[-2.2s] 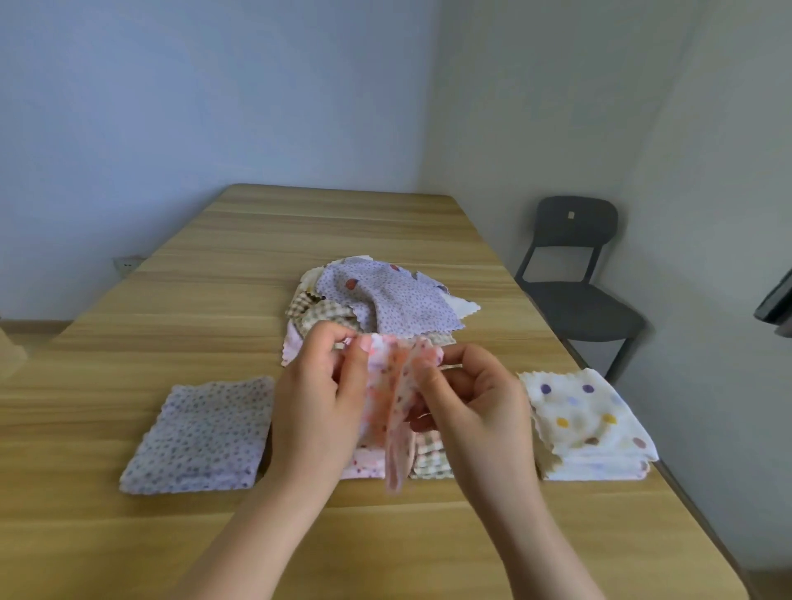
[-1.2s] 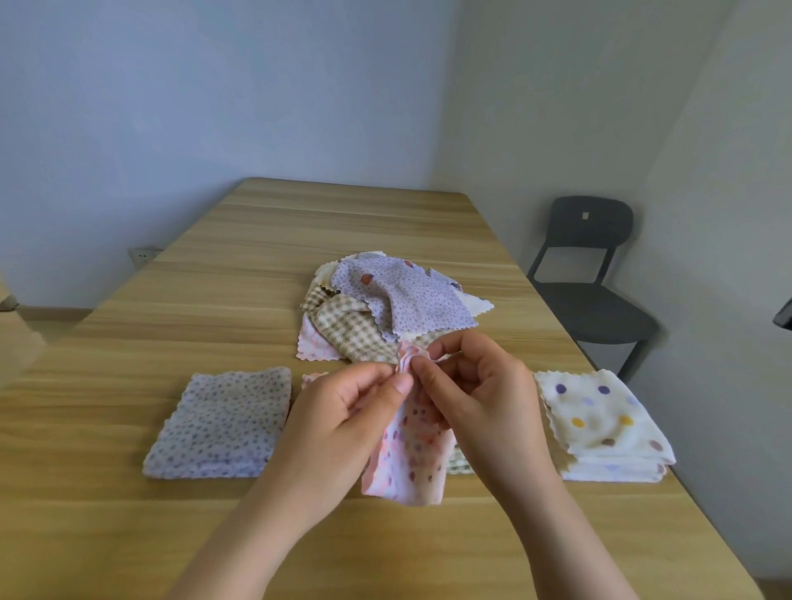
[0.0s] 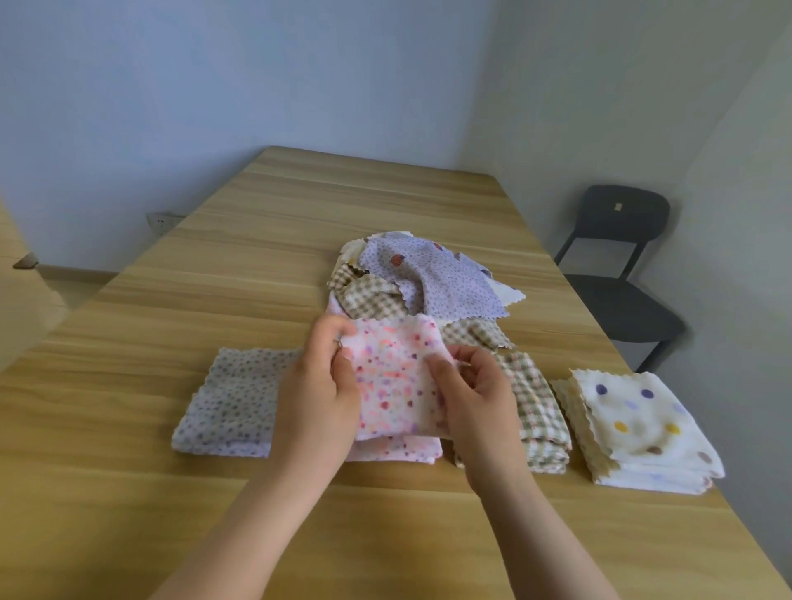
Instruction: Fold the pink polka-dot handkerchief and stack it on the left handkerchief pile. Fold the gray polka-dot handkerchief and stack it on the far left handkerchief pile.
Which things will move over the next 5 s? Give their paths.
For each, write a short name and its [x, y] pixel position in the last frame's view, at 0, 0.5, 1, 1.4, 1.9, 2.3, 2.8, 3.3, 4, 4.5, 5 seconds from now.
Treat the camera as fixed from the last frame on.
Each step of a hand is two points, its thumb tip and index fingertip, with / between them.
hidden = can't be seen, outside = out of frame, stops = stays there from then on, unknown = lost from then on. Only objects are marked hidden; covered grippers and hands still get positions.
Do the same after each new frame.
pink polka-dot handkerchief: [394, 377] [386, 399] [380, 407] [376, 421] stops
gray-lavender polka-dot handkerchief: [433, 276] [433, 276] [433, 276] [433, 276] [428, 275] [430, 261] [439, 248] [425, 314] [457, 323] [460, 360] [469, 397]
left hand: [341, 350]/[360, 333] [350, 381]/[360, 352] [357, 391]/[355, 362] [359, 343]/[361, 328] [413, 316]/[406, 303] [412, 281]/[410, 287] [416, 181]/[397, 223] [537, 153]/[496, 190] [429, 144]/[377, 198] [412, 223]/[383, 281] [460, 295]/[454, 338]
right hand: [436, 351]/[436, 359] [424, 382]/[424, 366] [399, 407]/[397, 391] [412, 352]/[412, 333] [436, 311]/[441, 294] [450, 284]/[450, 290] [521, 245]/[521, 243] [483, 265]/[475, 247] [616, 290]/[614, 292] [571, 297]/[562, 262] [535, 317]/[550, 322]

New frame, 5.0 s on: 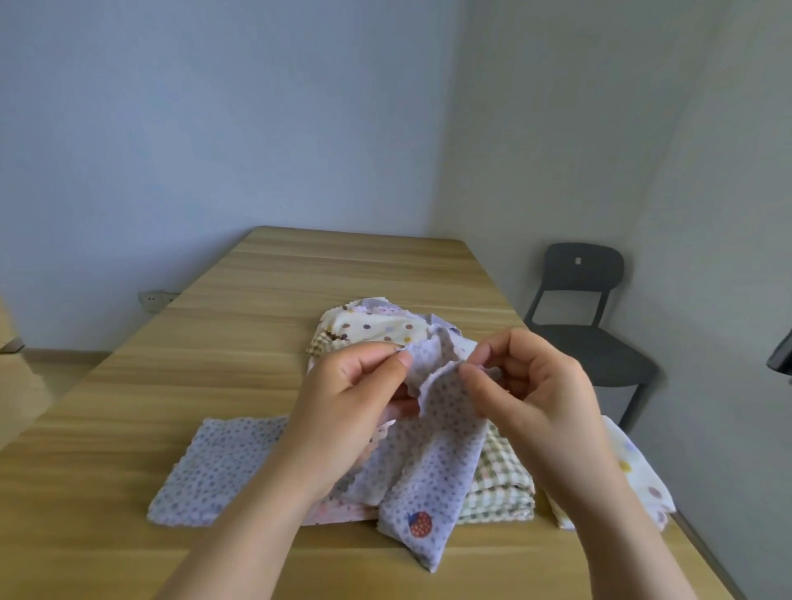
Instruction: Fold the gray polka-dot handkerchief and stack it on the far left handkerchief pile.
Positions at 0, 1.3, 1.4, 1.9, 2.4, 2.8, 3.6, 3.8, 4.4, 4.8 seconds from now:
gray-lavender polka-dot handkerchief: [427, 448] [425, 454] [418, 443] [421, 440] [438, 445] [443, 444] [486, 438] [494, 438] [519, 437] [497, 446]
left hand: [403, 357]/[403, 394] [422, 360]/[416, 391] [414, 347]/[412, 375] [378, 295]/[386, 331] [386, 322]/[383, 376] [415, 337]/[435, 352] [458, 406]/[447, 402] [456, 426]/[448, 422] [439, 491]/[429, 511] [413, 493]/[394, 474]
right hand: [459, 372]/[468, 376] [443, 376]/[458, 390] [449, 379]/[477, 394] [505, 353]/[541, 383] [522, 363]/[527, 366] [523, 366]/[528, 363] [511, 345]/[510, 349] [521, 337]/[521, 341] [566, 325]/[562, 333] [581, 331]/[578, 340]

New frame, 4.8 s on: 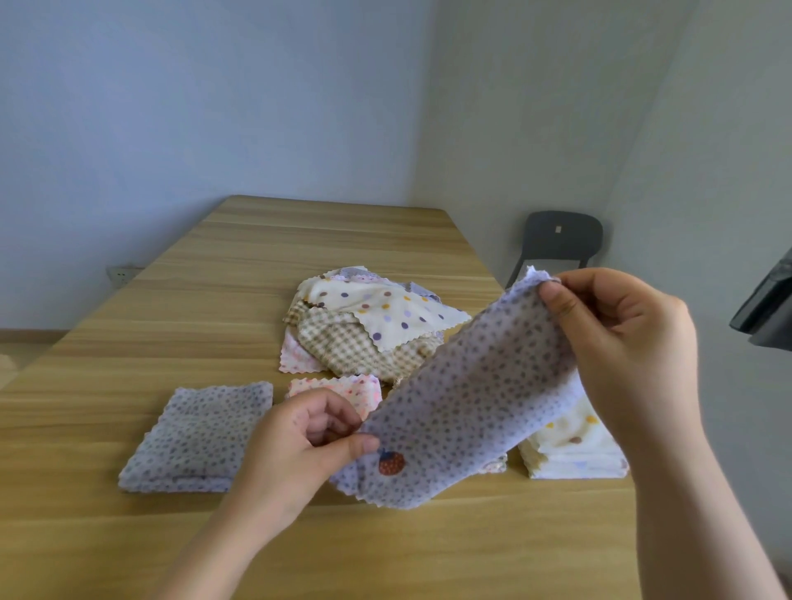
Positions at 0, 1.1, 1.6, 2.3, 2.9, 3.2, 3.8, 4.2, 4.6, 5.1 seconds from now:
gray-lavender polka-dot handkerchief: [464, 398] [429, 416] [437, 419] [444, 427] [426, 415] [427, 420] [412, 420] [403, 415] [389, 407] [357, 412]
left hand: [383, 448]/[365, 431] [330, 395]/[336, 398] [343, 425]/[331, 406] [337, 445]/[334, 420] [304, 384]/[318, 388] [323, 353]/[305, 355] [389, 365]/[374, 355] [392, 357]/[371, 343] [376, 367]/[369, 339] [307, 349]/[328, 350]
right hand: [548, 282]/[545, 292] [543, 344]/[535, 356] [545, 347]/[536, 357] [549, 353]/[540, 365] [544, 357]/[535, 371] [537, 363]/[538, 390] [435, 375]/[440, 401] [420, 363]/[419, 392] [428, 390]/[390, 375] [393, 366]/[392, 403]

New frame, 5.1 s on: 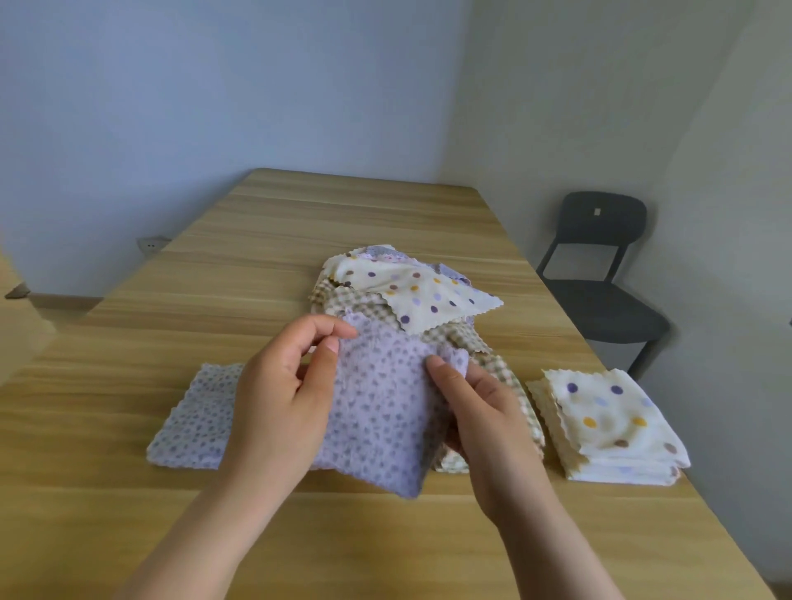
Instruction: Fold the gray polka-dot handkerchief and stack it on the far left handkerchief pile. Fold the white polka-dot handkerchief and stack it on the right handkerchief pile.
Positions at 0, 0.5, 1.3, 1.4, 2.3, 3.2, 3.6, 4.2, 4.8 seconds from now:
gray-lavender polka-dot handkerchief: [384, 402] [242, 392] [238, 409] stops
white polka-dot handkerchief: [421, 291] [421, 291] [421, 291] [421, 291] [415, 286] [472, 262] [485, 295] [485, 370] [467, 382]
left hand: [335, 334]/[358, 337] [205, 361]/[216, 333] [192, 366]/[199, 351] [213, 351]/[224, 347] [382, 300]/[386, 289] [384, 233]/[386, 231] [375, 199]/[348, 234] [362, 228]/[366, 238] [407, 279]/[415, 279]
right hand: [427, 357]/[423, 395] [306, 361]/[299, 367] [277, 365]/[289, 348] [296, 353]/[305, 343] [403, 317]/[407, 313] [527, 178]/[517, 194] [643, 166]/[617, 186] [642, 230]/[614, 267] [549, 303]/[548, 285]

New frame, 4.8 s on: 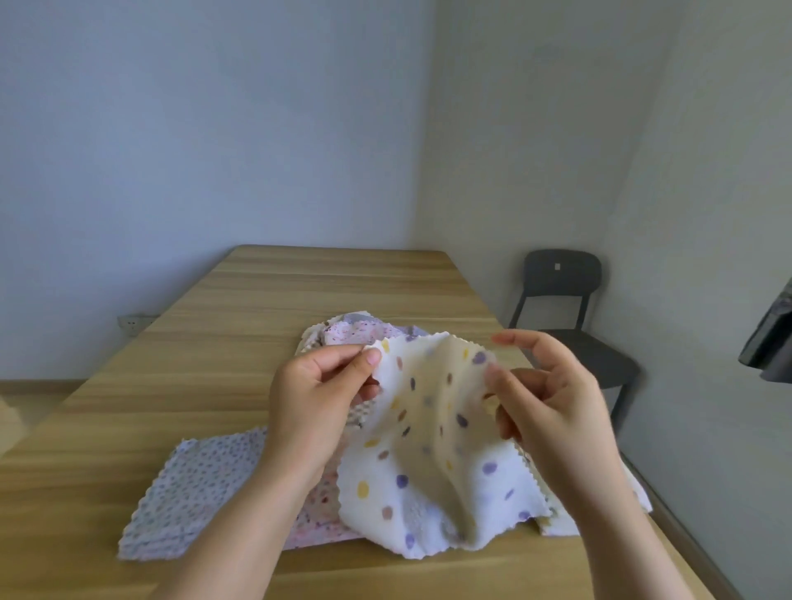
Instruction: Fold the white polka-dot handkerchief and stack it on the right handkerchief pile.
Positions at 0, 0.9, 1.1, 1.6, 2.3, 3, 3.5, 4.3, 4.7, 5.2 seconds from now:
white polka-dot handkerchief: [433, 443] [398, 476] [390, 465] [394, 473] [394, 498] [395, 457] [410, 471] [431, 475] [433, 475] [448, 488]
left hand: [373, 353]/[380, 352] [393, 376]/[397, 374] [385, 362]/[398, 368] [407, 356]/[424, 362] [405, 377]/[428, 375] [360, 339]/[384, 341] [411, 366]/[414, 367] [413, 444]/[418, 450] [422, 470]/[412, 473] [404, 489]/[363, 505]
right hand: [491, 367]/[487, 353] [402, 398]/[410, 381] [406, 377]/[425, 380] [408, 370]/[426, 375] [420, 392]/[444, 393] [470, 381]/[474, 391] [437, 366]/[426, 347] [456, 340]/[457, 353] [488, 339]/[484, 350] [517, 353]/[511, 362]

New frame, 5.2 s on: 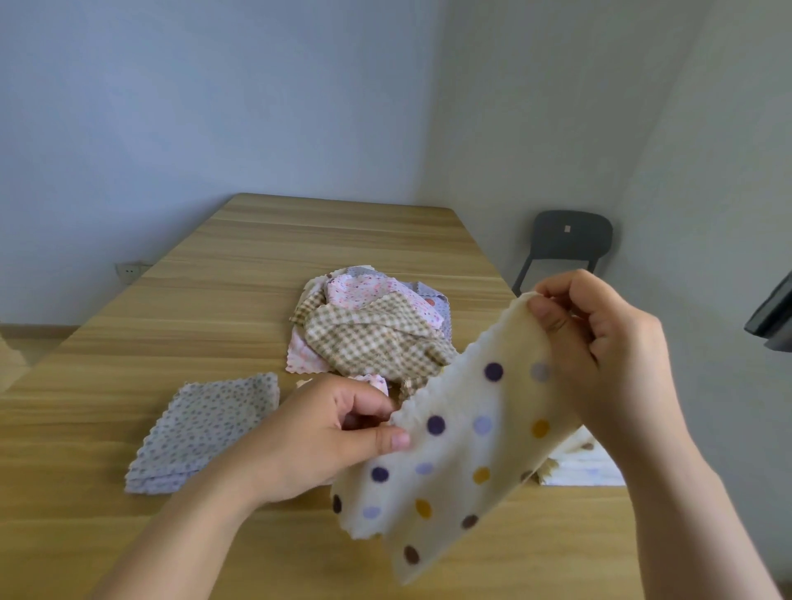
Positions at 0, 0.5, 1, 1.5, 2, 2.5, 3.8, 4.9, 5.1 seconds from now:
white polka-dot handkerchief: [464, 435] [456, 433] [459, 428] [437, 400] [438, 394] [419, 395] [410, 427] [437, 357] [425, 359]
left hand: [413, 436]/[371, 450] [393, 444]/[373, 442] [355, 445]/[363, 439] [306, 327]/[299, 356] [356, 321]/[349, 334] [401, 354]/[390, 383] [392, 382]/[403, 360] [437, 362]/[424, 319] [404, 340]/[405, 323]
right hand: [540, 303]/[534, 311] [562, 314]/[552, 322] [583, 324]/[573, 334] [578, 341]/[567, 353] [518, 346]/[509, 364] [448, 371]/[440, 339] [399, 365]/[428, 363] [483, 398]/[492, 377] [481, 397]/[485, 383]

